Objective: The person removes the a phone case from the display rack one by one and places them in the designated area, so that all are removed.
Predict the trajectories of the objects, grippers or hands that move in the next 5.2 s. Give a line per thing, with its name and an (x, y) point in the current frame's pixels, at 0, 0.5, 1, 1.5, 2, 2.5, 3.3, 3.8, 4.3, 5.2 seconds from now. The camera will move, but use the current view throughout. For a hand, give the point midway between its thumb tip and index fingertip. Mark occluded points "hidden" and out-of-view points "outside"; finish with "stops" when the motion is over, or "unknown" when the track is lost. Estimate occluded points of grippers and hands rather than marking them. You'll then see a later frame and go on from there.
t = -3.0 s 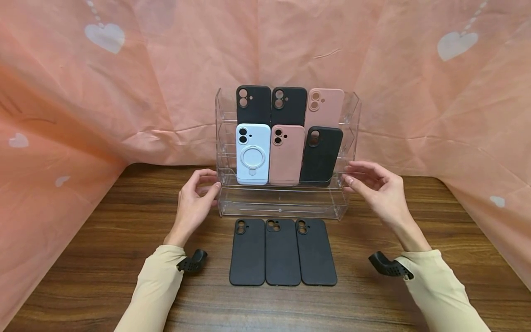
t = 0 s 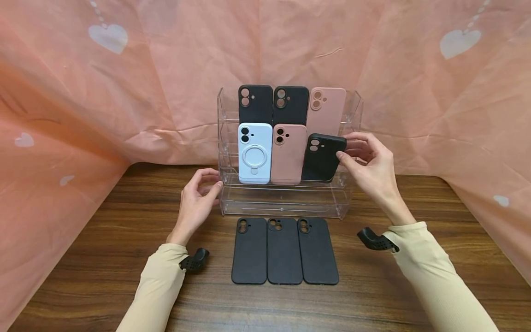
black phone case: (324, 159) (331, 150) (340, 153) (350, 175) (358, 207) (366, 230) (367, 243) (359, 248) (354, 251) (351, 252)
right hand: (346, 146) (356, 140) (370, 140) (380, 159) (385, 186) (389, 204) (383, 218) (371, 221) (366, 227) (363, 228)

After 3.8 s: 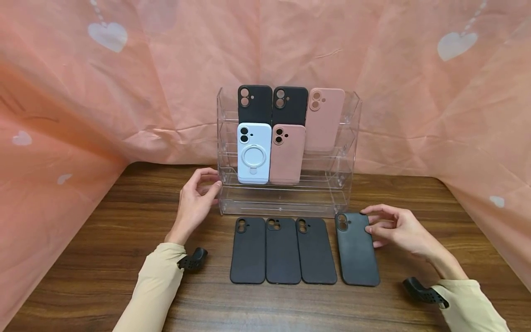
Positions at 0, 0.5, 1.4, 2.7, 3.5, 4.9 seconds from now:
right hand: (369, 221) (364, 227) (361, 228) (386, 187) (365, 163) (330, 152)

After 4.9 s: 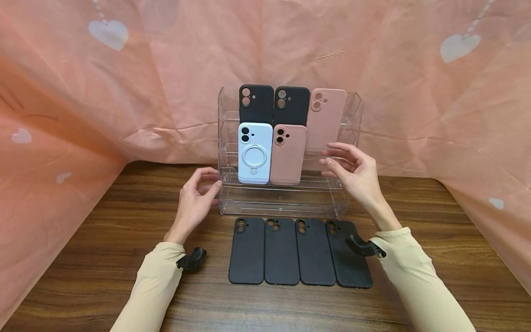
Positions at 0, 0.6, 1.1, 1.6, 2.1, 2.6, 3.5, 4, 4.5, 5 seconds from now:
pink phone case: (288, 155) (288, 155) (288, 155) (288, 155) (288, 154) (288, 154) (290, 157) (298, 148) (312, 153) (334, 170)
right hand: (331, 153) (322, 150) (316, 147) (311, 142) (310, 137) (308, 136) (310, 140) (323, 134) (339, 137) (363, 153)

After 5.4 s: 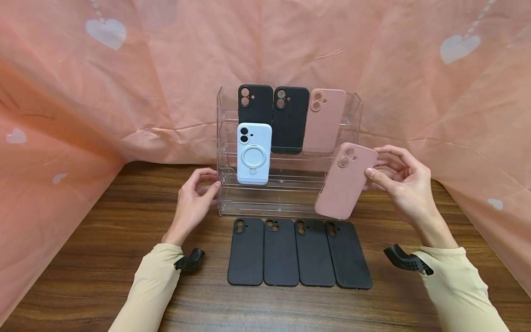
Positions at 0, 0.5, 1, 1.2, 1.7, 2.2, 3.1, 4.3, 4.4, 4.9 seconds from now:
pink phone case: (346, 181) (357, 191) (373, 202) (377, 206) (382, 217) (388, 230) (392, 248) (385, 258) stops
right hand: (374, 162) (387, 172) (401, 183) (404, 186) (408, 196) (410, 207) (405, 222) (389, 231) stops

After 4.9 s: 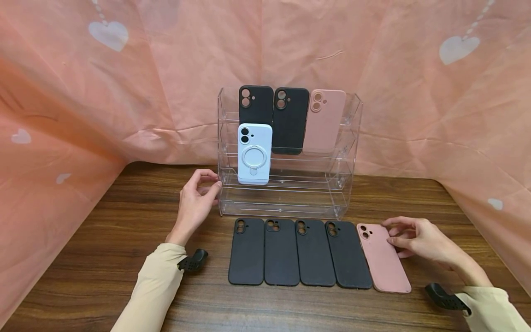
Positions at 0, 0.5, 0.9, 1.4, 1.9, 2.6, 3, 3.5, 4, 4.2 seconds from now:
right hand: (389, 232) (394, 218) (395, 195) (376, 178) (352, 168) (318, 157) (303, 151) (289, 149) (282, 146) (280, 143)

